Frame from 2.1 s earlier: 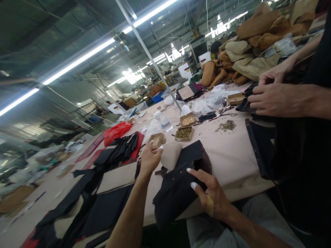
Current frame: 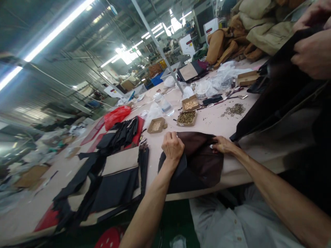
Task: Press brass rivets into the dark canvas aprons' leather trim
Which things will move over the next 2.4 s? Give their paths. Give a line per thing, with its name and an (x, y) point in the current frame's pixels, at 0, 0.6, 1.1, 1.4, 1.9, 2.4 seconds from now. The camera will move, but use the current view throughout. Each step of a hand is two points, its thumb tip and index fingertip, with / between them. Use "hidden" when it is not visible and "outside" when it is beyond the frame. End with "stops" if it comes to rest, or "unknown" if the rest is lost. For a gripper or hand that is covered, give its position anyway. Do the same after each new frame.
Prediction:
dark canvas apron with brown lining and beige panel: (190, 164) (188, 169) (187, 169) (187, 170) (187, 170) (182, 171)
left hand: (176, 138)/(177, 135) (201, 154)/(206, 151) (204, 157)/(206, 152) (204, 154)/(205, 153) (205, 154)/(204, 153) (198, 152)/(202, 149)
right hand: (212, 148)/(209, 143) (215, 154)/(210, 152) (213, 156)/(213, 156) (212, 154)/(213, 155) (212, 154)/(214, 155) (204, 145)/(200, 141)

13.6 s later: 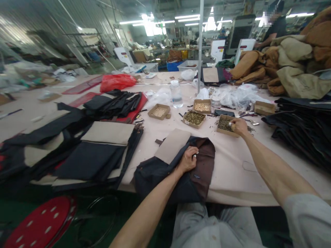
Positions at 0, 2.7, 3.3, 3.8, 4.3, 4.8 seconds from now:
dark canvas apron with brown lining and beige panel: (177, 167) (179, 170) (176, 171) (175, 170) (174, 169) (182, 173)
left hand: (194, 158)/(199, 155) (196, 172)/(198, 168) (194, 162)/(200, 158) (188, 154)/(194, 151) (186, 149)/(192, 146) (187, 155)/(191, 152)
right hand: (232, 125)/(231, 124) (203, 167)/(202, 166) (210, 166)/(208, 158) (210, 165)/(208, 159) (247, 141)/(249, 136) unknown

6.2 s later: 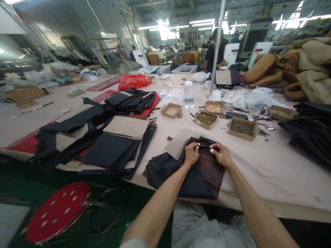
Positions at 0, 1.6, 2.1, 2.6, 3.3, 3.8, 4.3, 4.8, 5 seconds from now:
dark canvas apron with brown lining and beige panel: (186, 167) (182, 161) (190, 152) (190, 155) (191, 157) (189, 161) (187, 162) (184, 161) (183, 160)
left hand: (197, 148)/(201, 145) (196, 147)/(202, 143) (199, 143)/(203, 139) (200, 144)/(205, 141) (203, 142)/(200, 149) (204, 142)/(201, 148) (203, 144)/(201, 144) (202, 147)/(201, 147) (201, 149)/(202, 147)

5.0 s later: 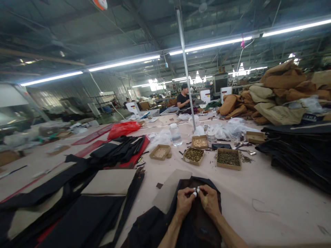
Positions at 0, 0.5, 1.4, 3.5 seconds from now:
dark canvas apron with brown lining and beige panel: (178, 214) (179, 212) (179, 224) (178, 225)
right hand: (200, 190)/(198, 190) (198, 190)/(196, 192) (201, 188)/(199, 189) (207, 185)/(207, 183)

